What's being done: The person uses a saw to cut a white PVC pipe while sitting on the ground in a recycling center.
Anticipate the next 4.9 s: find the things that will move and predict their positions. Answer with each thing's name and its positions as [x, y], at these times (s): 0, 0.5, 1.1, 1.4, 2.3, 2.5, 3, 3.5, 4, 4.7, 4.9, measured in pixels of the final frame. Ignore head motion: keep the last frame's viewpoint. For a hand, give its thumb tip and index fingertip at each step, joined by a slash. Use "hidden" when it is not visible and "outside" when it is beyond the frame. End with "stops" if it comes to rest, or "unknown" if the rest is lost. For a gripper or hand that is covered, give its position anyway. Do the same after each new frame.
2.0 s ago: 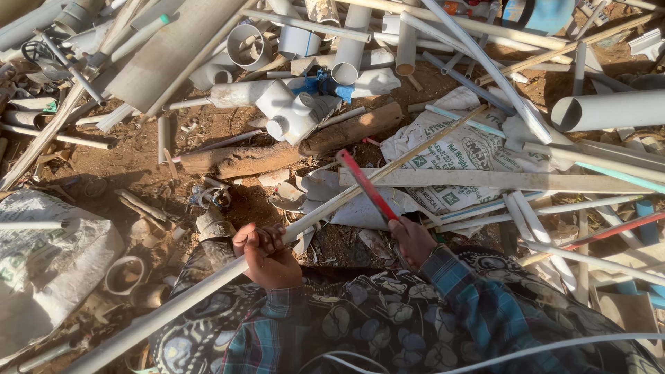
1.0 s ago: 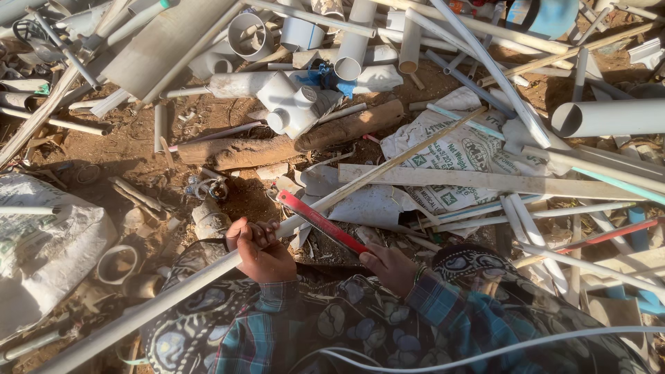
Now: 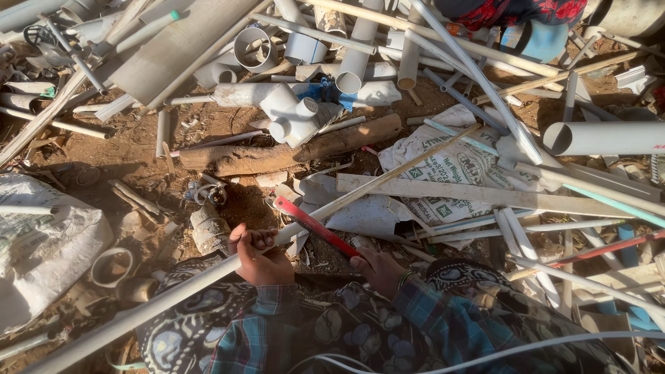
long thin white PVC pipe: [283, 236] [284, 238] [286, 236] [287, 234] [284, 235] [286, 235] [295, 228] [293, 224] [299, 224] [301, 218] [302, 218]
red saw blade: [317, 229] [317, 229] [383, 190] [319, 232] [368, 225] [366, 220] [365, 226] [389, 211] [402, 197] [367, 214] [396, 189]
left hand: [245, 237]/[244, 229] [247, 238]/[246, 229] [245, 239]/[247, 234] [247, 235]/[248, 229] [246, 239]/[246, 232] [245, 239]/[243, 232] [257, 233]/[257, 227] [260, 231]/[258, 225] [263, 230]/[263, 224] [268, 224]/[272, 219] [270, 223]/[274, 219]
right hand: [361, 259]/[361, 252] [361, 259]/[361, 243] [403, 224]/[406, 233] [373, 255]/[372, 249] [398, 257]/[398, 256] [400, 247]/[397, 246] [398, 261]/[399, 244] [416, 247]/[418, 235] [422, 226]/[429, 221] [401, 249]/[406, 237] [413, 221]/[422, 212]

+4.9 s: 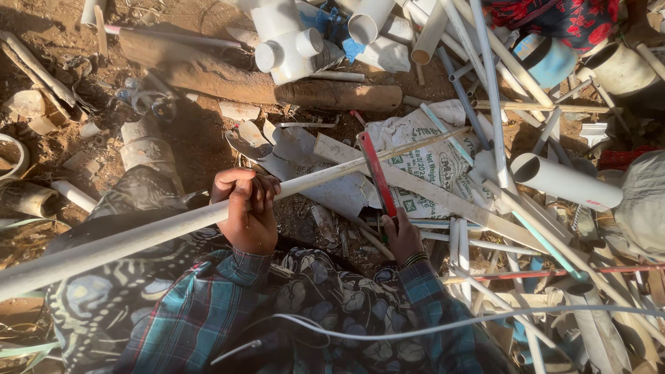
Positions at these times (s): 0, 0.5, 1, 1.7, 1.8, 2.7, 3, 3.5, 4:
long thin white PVC pipe: [287, 188] [286, 189] [288, 196] [285, 194] [282, 191] [285, 195] [282, 195] [279, 233] [287, 190]
red saw blade: [378, 176] [395, 174] [393, 177] [358, 178] [382, 167] [389, 176] [357, 175] [411, 173] [397, 174]
left hand: [243, 181]/[250, 178] [242, 180]/[247, 175] [243, 183]/[247, 179] [239, 183]/[242, 177] [239, 183]/[242, 177] [244, 183]/[247, 177] [241, 184]/[244, 179] [305, 206]/[316, 201] [243, 179]/[246, 171]
right hand: [384, 216]/[394, 209] [396, 209]/[405, 205] [394, 212]/[406, 205] [373, 226]/[381, 219] [387, 214]/[397, 209] [388, 210]/[397, 208] [370, 221]/[379, 217] [402, 206]/[402, 205] [398, 206]/[397, 204]

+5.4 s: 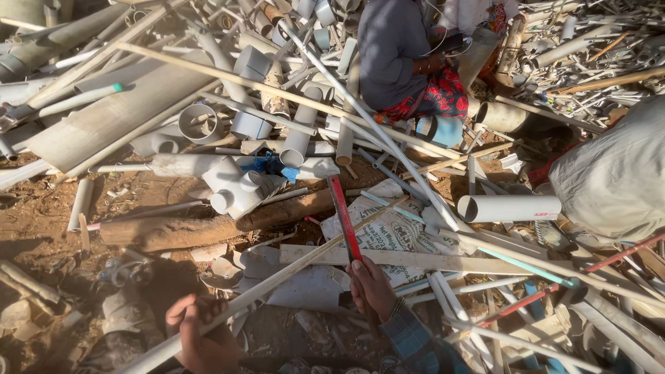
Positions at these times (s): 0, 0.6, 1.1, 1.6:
long thin white PVC pipe: [239, 303] [246, 315] [253, 308] [216, 307]
red saw blade: [345, 219] [370, 226] [458, 299] [283, 288]
left hand: [192, 315]/[194, 304] [193, 310]/[200, 306] [206, 314]/[211, 309] [158, 314]/[160, 316]
right hand: [357, 261]/[349, 271] [377, 262]/[363, 267] [447, 271]/[435, 258] [309, 319]/[307, 318]

